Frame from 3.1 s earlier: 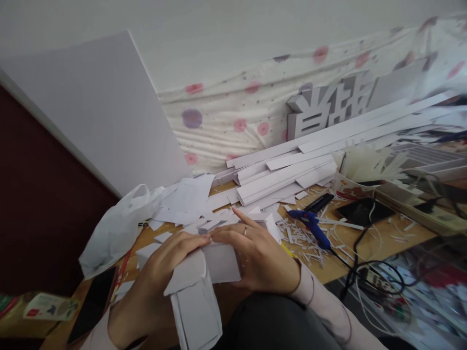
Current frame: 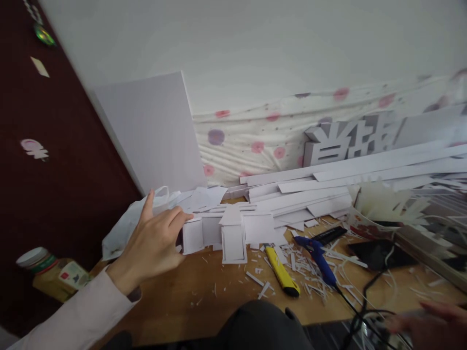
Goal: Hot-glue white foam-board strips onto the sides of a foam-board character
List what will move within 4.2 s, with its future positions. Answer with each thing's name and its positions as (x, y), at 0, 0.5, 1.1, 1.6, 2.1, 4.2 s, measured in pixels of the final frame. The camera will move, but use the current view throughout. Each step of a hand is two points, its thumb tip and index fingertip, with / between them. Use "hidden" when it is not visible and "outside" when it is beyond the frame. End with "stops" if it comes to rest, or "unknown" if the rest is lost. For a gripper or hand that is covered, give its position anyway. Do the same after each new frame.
white foam-board character: (223, 222) (222, 223) (218, 227) (216, 233) (200, 226) hidden
blue hot glue gun: (315, 251) (315, 251) (315, 251) (326, 249) (335, 230) (229, 218)
left hand: (185, 239)/(193, 221) (186, 243)/(191, 227) (181, 246)/(191, 233) (178, 249)/(189, 238) (171, 243)/(173, 234) unknown

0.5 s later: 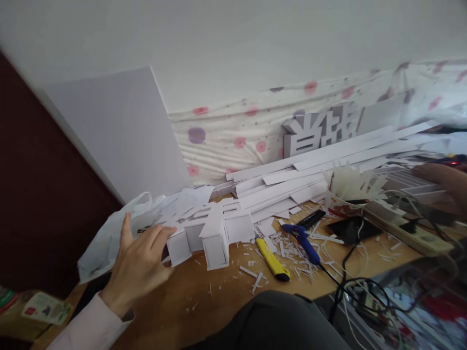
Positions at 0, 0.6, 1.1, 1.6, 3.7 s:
white foam-board character: (208, 222) (204, 226) (202, 233) (184, 229) hidden
blue hot glue gun: (301, 236) (301, 236) (307, 231) (312, 213) (220, 216)
left hand: (171, 248)/(175, 231) (165, 253)/(175, 238) (162, 257)/(174, 243) (153, 252)/(155, 242) unknown

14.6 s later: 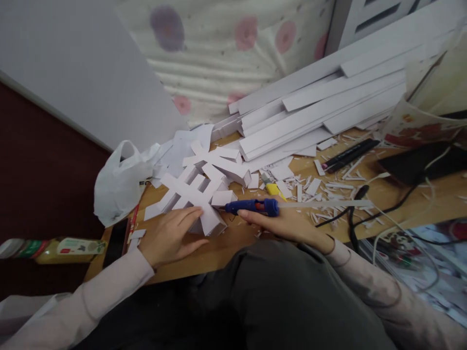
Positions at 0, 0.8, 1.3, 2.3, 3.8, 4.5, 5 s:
blue hot glue gun: (252, 207) (238, 213) (234, 215) (238, 225) (247, 228) stops
left hand: (207, 238)/(205, 213) (207, 230)/(206, 220) stops
right hand: (236, 212)/(244, 218) (223, 214)/(233, 223) (219, 216)/(227, 221) (224, 227)/(235, 230) (231, 227)/(237, 233) (230, 225)/(238, 235) (230, 229)/(244, 240)

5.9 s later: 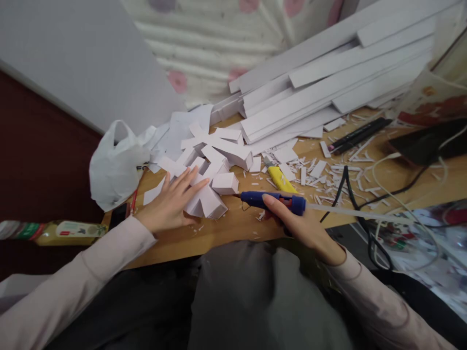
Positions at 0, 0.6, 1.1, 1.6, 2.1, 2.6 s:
white foam-board character: (204, 171) (205, 172) (186, 191) stops
blue hot glue gun: (276, 202) (286, 198) (284, 188) (252, 206) (247, 203) (247, 197)
left hand: (195, 215)/(207, 183) (182, 200)/(199, 177) (213, 214)/(194, 196) (242, 166)/(242, 174) (240, 161)/(240, 174) (238, 157)/(240, 174)
right hand: (261, 195)/(262, 212) (276, 190)/(273, 212) (267, 188)/(269, 197) (240, 208)/(255, 209) (235, 207)/(247, 205) (234, 199)/(253, 203)

